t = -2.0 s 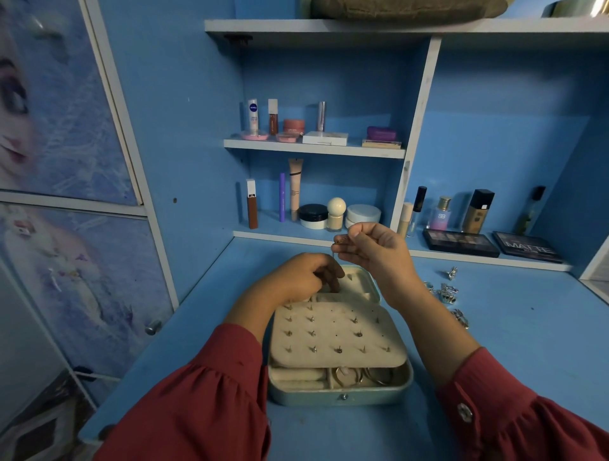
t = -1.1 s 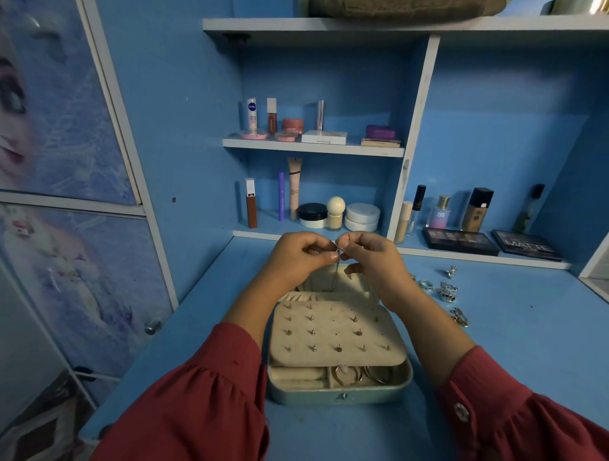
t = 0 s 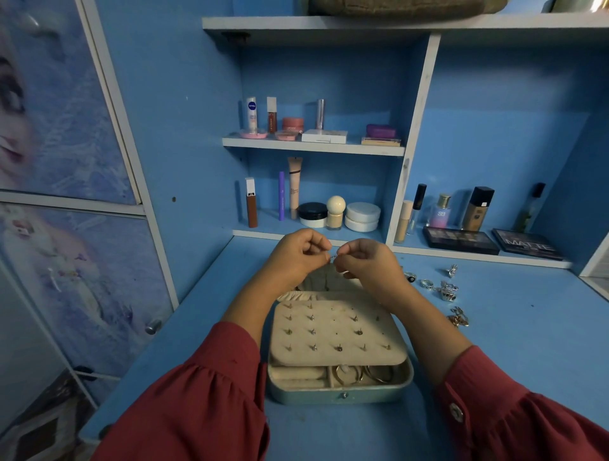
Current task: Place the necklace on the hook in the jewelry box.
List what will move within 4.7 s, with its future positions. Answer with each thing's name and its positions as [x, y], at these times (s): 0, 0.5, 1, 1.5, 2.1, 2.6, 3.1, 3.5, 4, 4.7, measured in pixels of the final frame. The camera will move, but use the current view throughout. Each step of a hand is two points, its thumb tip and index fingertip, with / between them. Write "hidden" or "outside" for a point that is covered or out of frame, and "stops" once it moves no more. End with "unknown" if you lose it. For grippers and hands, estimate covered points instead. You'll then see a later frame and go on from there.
thin silver chain necklace: [329, 271] [330, 277] [327, 280] [327, 280] [325, 280] [330, 283] [336, 283] [326, 281] stops
left hand: [328, 254]/[330, 247] [317, 258]/[327, 259] [315, 261]/[323, 258] [314, 261]/[322, 259] [306, 270]/[324, 272] [321, 282]/[330, 290] [324, 273]/[334, 281] [320, 281]/[324, 290] [330, 288]/[321, 296] [320, 281]/[318, 295]
right hand: [337, 259]/[337, 257] [339, 259]/[339, 255] [343, 271]/[330, 268] [345, 273]/[336, 279] [336, 273]/[324, 269] [338, 290]/[340, 293] [341, 282]/[341, 286] [332, 286]/[327, 289] [321, 284]/[342, 300] [328, 282]/[331, 293]

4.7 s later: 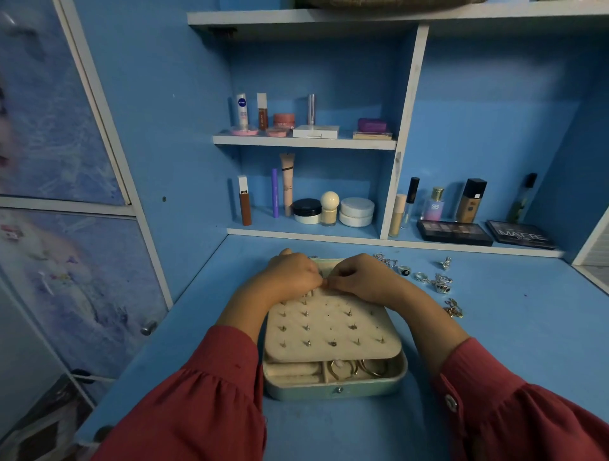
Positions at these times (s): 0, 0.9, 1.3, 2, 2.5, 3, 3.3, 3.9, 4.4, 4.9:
chunky gold chain necklace: [453, 308] [453, 308] [453, 308] [451, 316] [409, 268] [348, 264] [325, 272] [298, 272] [302, 277] [305, 279]
left hand: [315, 277]/[312, 291] [314, 254]/[323, 249] [322, 258]/[330, 256] [322, 257]/[330, 255] [320, 253]/[328, 251] [339, 243]/[345, 235] [324, 239]/[328, 240] [299, 239]/[303, 236] [290, 256]/[305, 259] [288, 259]/[303, 259]
right hand: [322, 278]/[326, 289] [375, 262]/[374, 268] [432, 278]/[430, 280] [440, 290]/[441, 292] [413, 234]/[418, 222] [356, 215]/[362, 204] [341, 221]/[345, 212] [324, 255]/[323, 257] [326, 270]/[317, 266] [329, 274]/[317, 270]

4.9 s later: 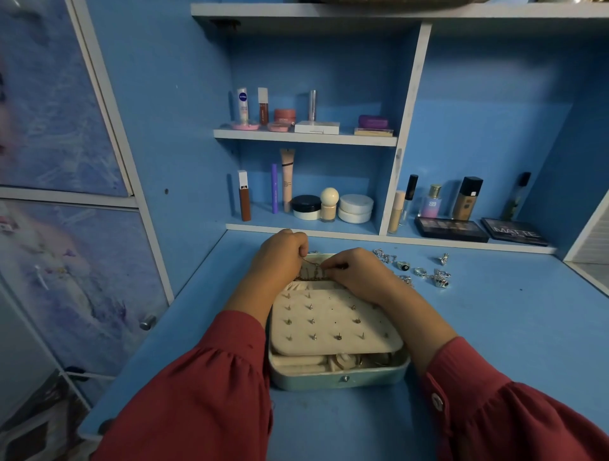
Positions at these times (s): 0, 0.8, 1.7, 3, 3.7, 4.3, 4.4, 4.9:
chunky gold chain necklace: [310, 272] [311, 272] [305, 274] [304, 272] [301, 273] stops
left hand: [290, 254]/[305, 254] [290, 260]/[306, 262] [310, 263]/[311, 266] [310, 234]/[305, 260] [309, 240]/[300, 266] [309, 240]/[298, 268] [304, 248]/[293, 270] [273, 267]/[291, 277]
right hand: [331, 268]/[319, 265] [330, 267]/[318, 266] [318, 280]/[321, 281] [321, 275]/[321, 278] [321, 275]/[320, 279] [320, 277]/[320, 279] [320, 277]/[318, 278] [310, 278]/[306, 283]

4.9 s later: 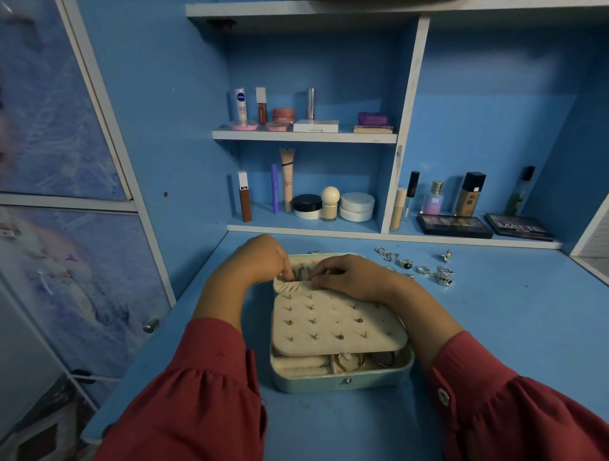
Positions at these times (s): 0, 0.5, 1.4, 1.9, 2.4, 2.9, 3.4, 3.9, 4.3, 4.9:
left hand: [274, 268]/[293, 278] [276, 266]/[295, 276] [304, 270]/[289, 281] [303, 261]/[302, 267] [322, 260]/[311, 274] [322, 259]/[300, 279] [309, 249]/[300, 265] [322, 245]/[324, 255] [307, 228]/[316, 234] [310, 230]/[318, 237]
right hand: [311, 278]/[307, 283] [307, 277]/[295, 270] [306, 278]/[314, 290] [310, 275]/[316, 284] [312, 274]/[318, 283] [315, 275]/[315, 280] [326, 269]/[322, 268] [392, 249]/[386, 252] [397, 277]/[412, 277] [415, 266]/[414, 268]

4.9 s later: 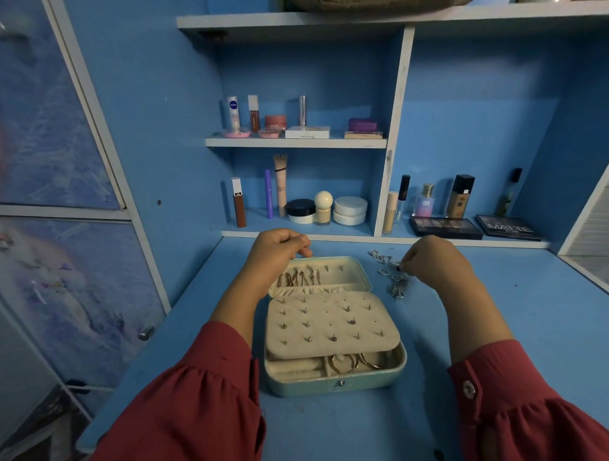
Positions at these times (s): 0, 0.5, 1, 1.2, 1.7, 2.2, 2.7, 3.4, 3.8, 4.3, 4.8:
thin silver pendant necklace: [397, 279] [394, 282] [383, 252] [335, 250] [321, 250] [312, 233] [315, 236] [350, 242] [370, 259] [367, 261] [353, 258]
left hand: [303, 235]/[311, 241] [305, 236]/[313, 242] [311, 240]/[320, 247] [327, 246]/[332, 250] [309, 248]/[317, 240] [266, 226]/[274, 216] [257, 227]/[262, 217] [298, 256]/[301, 250] [329, 276]/[330, 272] [331, 264]/[333, 268] [323, 278]/[333, 278]
right hand: [407, 268]/[406, 270] [399, 275]/[402, 273] [382, 235]/[376, 235] [343, 250]/[341, 243] [331, 259]/[327, 257] [358, 243]/[354, 246] [375, 248]/[371, 249] [421, 210]/[415, 211] [425, 200]/[418, 201] [409, 204]/[404, 205] [374, 213]/[369, 216]

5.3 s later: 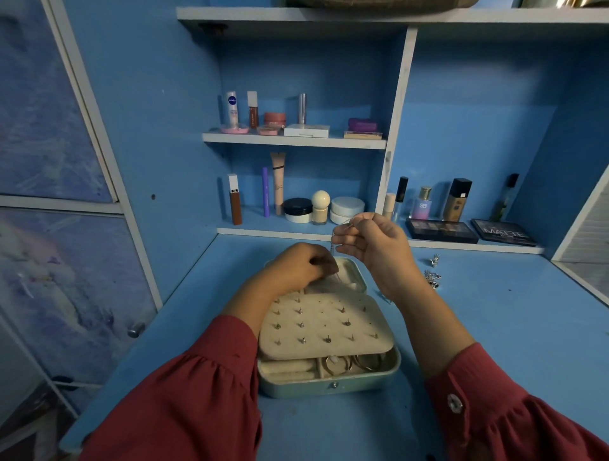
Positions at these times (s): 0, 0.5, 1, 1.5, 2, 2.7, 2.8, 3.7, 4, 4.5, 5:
thin silver pendant necklace: [332, 255] [333, 266] [326, 270] [326, 272] [326, 275] [334, 275] [333, 275] [328, 273] [332, 272] [332, 275] hidden
left hand: [338, 269]/[340, 270] [329, 255]/[330, 252] [308, 261]/[324, 264] [313, 259]/[323, 256] [319, 269]/[323, 273] [340, 278]/[316, 290] [340, 267]/[317, 285] [328, 264]/[328, 270] [333, 269]/[333, 272] [327, 253]/[334, 257] [369, 250]/[372, 253]
right hand: [355, 218]/[348, 223] [344, 241]/[343, 244] [344, 264]/[327, 258] [339, 265]/[324, 261] [338, 270]/[336, 276] [339, 273]/[339, 276] [337, 272]/[339, 274] [318, 276]/[346, 294] [321, 278]/[340, 285] [386, 248]/[386, 253] [436, 270]/[447, 272]

